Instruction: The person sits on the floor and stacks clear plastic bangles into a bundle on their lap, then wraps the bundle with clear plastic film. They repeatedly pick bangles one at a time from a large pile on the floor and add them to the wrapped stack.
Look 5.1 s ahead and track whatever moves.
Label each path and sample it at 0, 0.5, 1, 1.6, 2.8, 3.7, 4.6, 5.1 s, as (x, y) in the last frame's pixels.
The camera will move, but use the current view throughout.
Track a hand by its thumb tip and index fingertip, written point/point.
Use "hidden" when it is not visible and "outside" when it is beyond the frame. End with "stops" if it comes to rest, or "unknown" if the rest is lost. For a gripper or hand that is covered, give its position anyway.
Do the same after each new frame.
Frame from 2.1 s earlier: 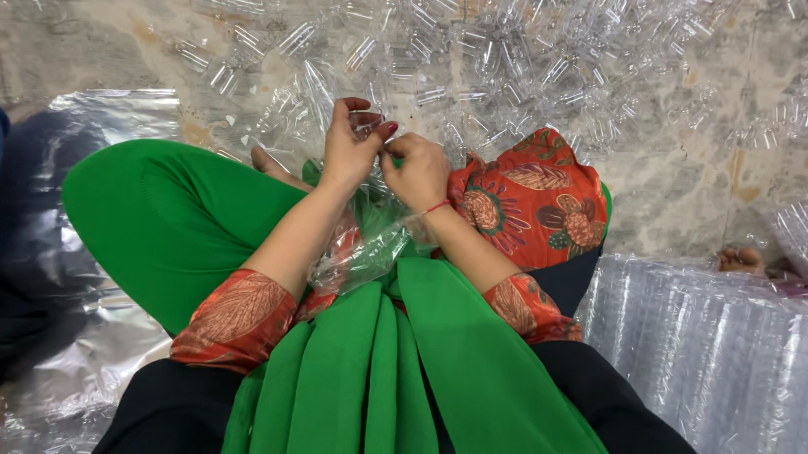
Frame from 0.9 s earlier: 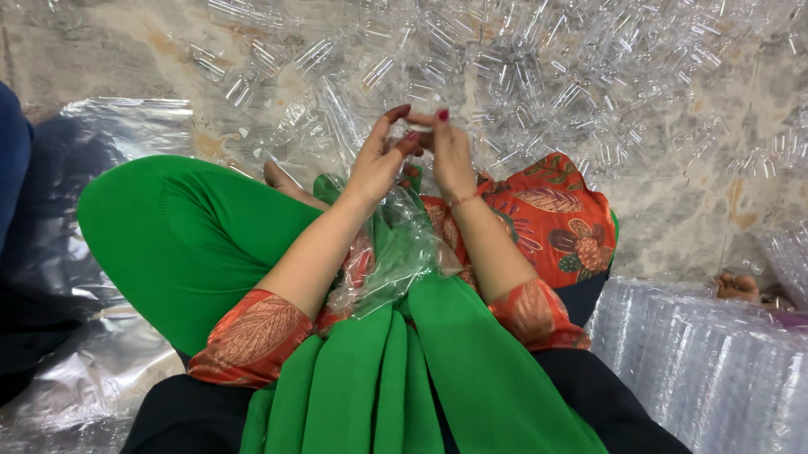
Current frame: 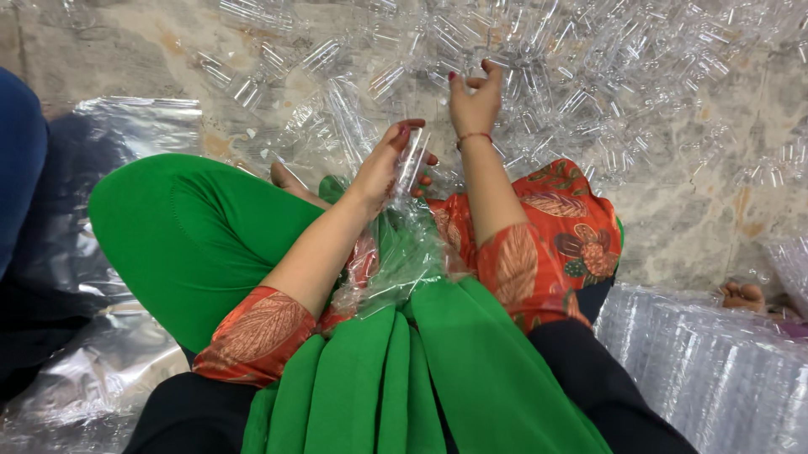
stack of clear plastic cups: (409, 164) (429, 169) (407, 181) (418, 172) (434, 159) (431, 146) (451, 133) (429, 119)
left hand: (403, 130)/(423, 124) (445, 172)/(444, 120) (421, 153)/(419, 139) (431, 162)/(426, 130) (446, 160)/(447, 120) (435, 180)/(424, 135) (425, 172)/(432, 115) (412, 154)/(410, 106)
right hand: (455, 61)/(487, 42) (456, 154)/(438, 138) (480, 86)/(484, 61) (451, 55)/(463, 25) (536, 125)/(532, 95) (530, 113)/(507, 100) (490, 112)/(508, 90) (513, 103)/(538, 80)

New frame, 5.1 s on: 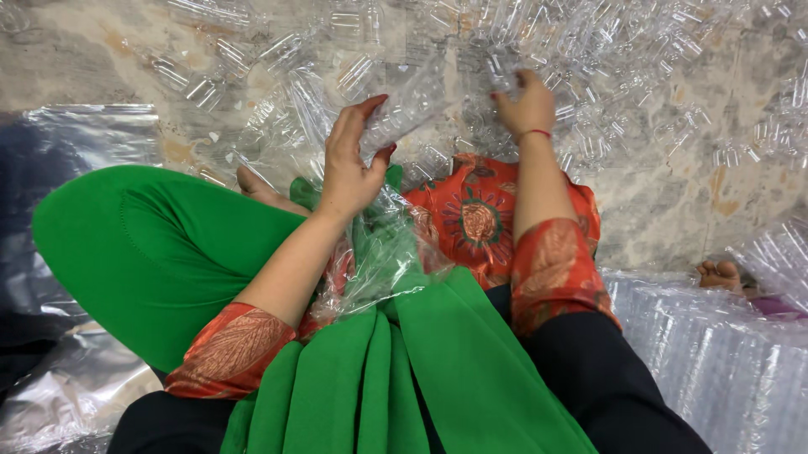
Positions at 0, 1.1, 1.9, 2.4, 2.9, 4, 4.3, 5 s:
stack of clear plastic cups: (404, 111) (438, 118) (423, 97) (430, 84) (529, 189) (375, 192) (346, 155) (325, 110)
clear plastic bag: (357, 221) (357, 221) (357, 221) (357, 221) (357, 197) (353, 171) (349, 166) (324, 124)
left hand: (389, 148)/(383, 98) (394, 153)/(408, 101) (387, 143)/(391, 90) (425, 149)/(406, 84) (396, 313)/(395, 286) (405, 272)/(432, 236) (409, 286)/(448, 256) (387, 227)/(432, 190)
right hand: (491, 89)/(515, 65) (479, 104)/(480, 113) (569, 57)/(560, 34) (416, 173)/(417, 127) (537, 226)/(533, 192) (400, 239)/(394, 214) (384, 222)/(355, 196) (384, 158)/(380, 153)

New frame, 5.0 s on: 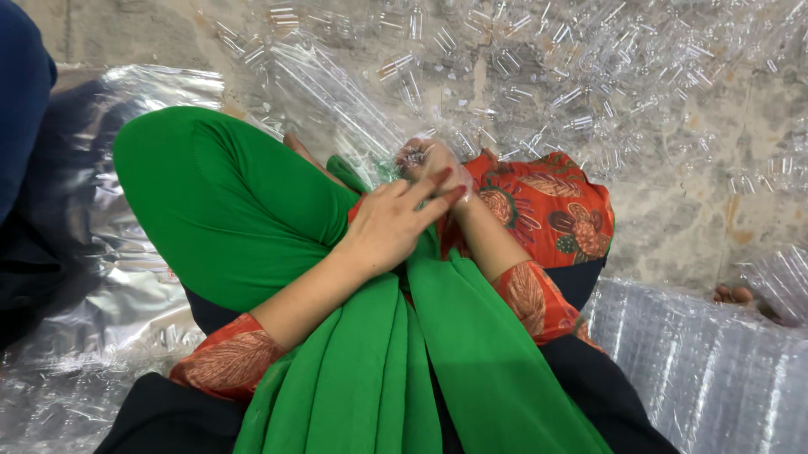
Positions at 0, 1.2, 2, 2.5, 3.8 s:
clear plastic bag: (360, 124) (315, 116) (310, 119) (306, 109) (293, 91)
left hand: (408, 221)/(454, 188) (371, 210)/(376, 200) (381, 200)/(386, 183) (389, 175)/(383, 158) (382, 156)/(382, 149)
right hand: (408, 165)/(405, 161) (465, 148)/(467, 138) (423, 195)/(425, 173) (387, 183)/(394, 146) (411, 164)/(428, 143)

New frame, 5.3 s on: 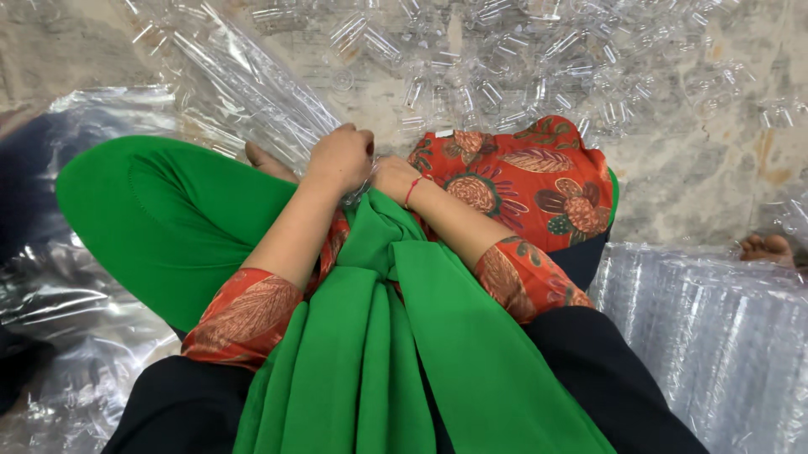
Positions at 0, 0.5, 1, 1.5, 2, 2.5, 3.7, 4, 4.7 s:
clear plastic bag: (268, 95) (270, 102) (265, 116) (266, 110) (265, 102) stops
stack of clear plastic cups: hidden hidden hidden hidden (425, 127) (422, 165) (415, 120) (391, 127) (388, 128)
left hand: (366, 156)/(366, 150) (393, 164)/(390, 153) (404, 175)/(408, 164) (405, 157)/(405, 152) (420, 139)/(410, 107) (425, 181)/(437, 145) (420, 141)/(413, 91) (408, 123)/(401, 105) (387, 105)/(390, 93)
right hand: (363, 193)/(371, 188) (652, 16)/(653, 19) (558, 40)/(558, 42) (497, 99)/(504, 64) (464, 122)/(463, 98) (483, 81)/(469, 87) (441, 113)/(435, 93) (516, 79)/(508, 74) (412, 84)/(416, 52)

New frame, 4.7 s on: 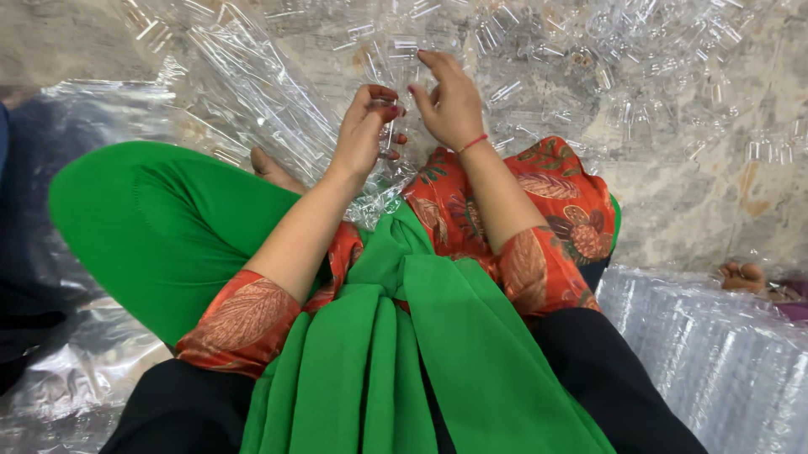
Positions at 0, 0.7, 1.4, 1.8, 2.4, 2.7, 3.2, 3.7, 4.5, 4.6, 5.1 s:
stack of clear plastic cups: (389, 132) (409, 119) (414, 131) (413, 141) (412, 134) (407, 134) (417, 135) (407, 130) (401, 104) (399, 95) (425, 90)
left hand: (390, 109)/(393, 97) (422, 114)/(413, 90) (414, 113)/(421, 80) (421, 131)/(432, 94) (398, 143)/(422, 69) (402, 103)/(431, 74) (428, 146)/(424, 80) (421, 127)/(411, 80) (426, 126)/(397, 75) (416, 118)/(390, 77) (405, 121)/(415, 73)
right hand: (416, 88)/(421, 57) (439, 76)/(432, 60) (480, 73)/(479, 77) (496, 90)/(492, 81) (510, 74)/(514, 83) (522, 64)/(504, 77) (465, 95)/(439, 107) (473, 61)/(473, 52) (488, 72)/(493, 81) (466, 91)/(480, 101) (493, 95)/(488, 88)

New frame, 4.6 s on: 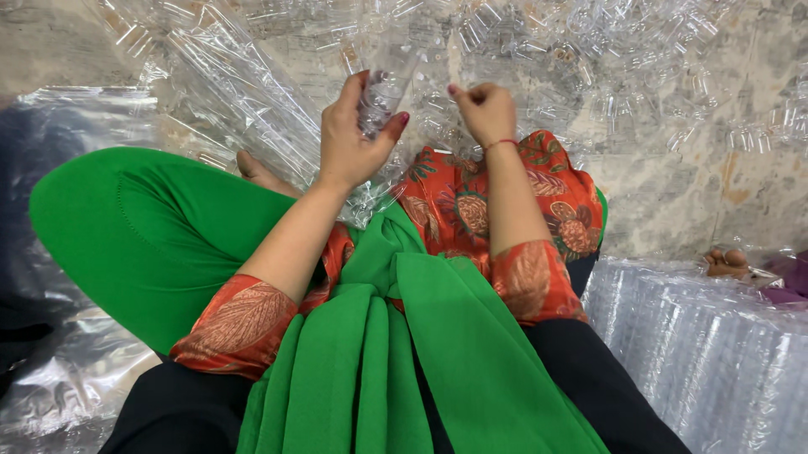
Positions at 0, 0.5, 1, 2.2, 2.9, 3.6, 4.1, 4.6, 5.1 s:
stack of clear plastic cups: (385, 95) (411, 89) (404, 83) (412, 74) (458, 92) (391, 56) (414, 61) (439, 43) (420, 47)
left hand: (403, 117)/(375, 77) (392, 121)/(401, 73) (411, 128)/(404, 70) (394, 110)/(387, 63) (398, 126)/(404, 83) (384, 113)/(363, 72) (393, 118)/(380, 74) (401, 108)/(389, 63) (382, 105)/(355, 57)
right hand: (453, 89)/(467, 99) (479, 93)/(474, 86) (403, 148)/(416, 100) (517, 89)/(537, 62) (535, 84)/(564, 43) (471, 59)/(490, 23) (537, 5)/outside (465, 101)/(498, 37) (394, 133)/(398, 105)

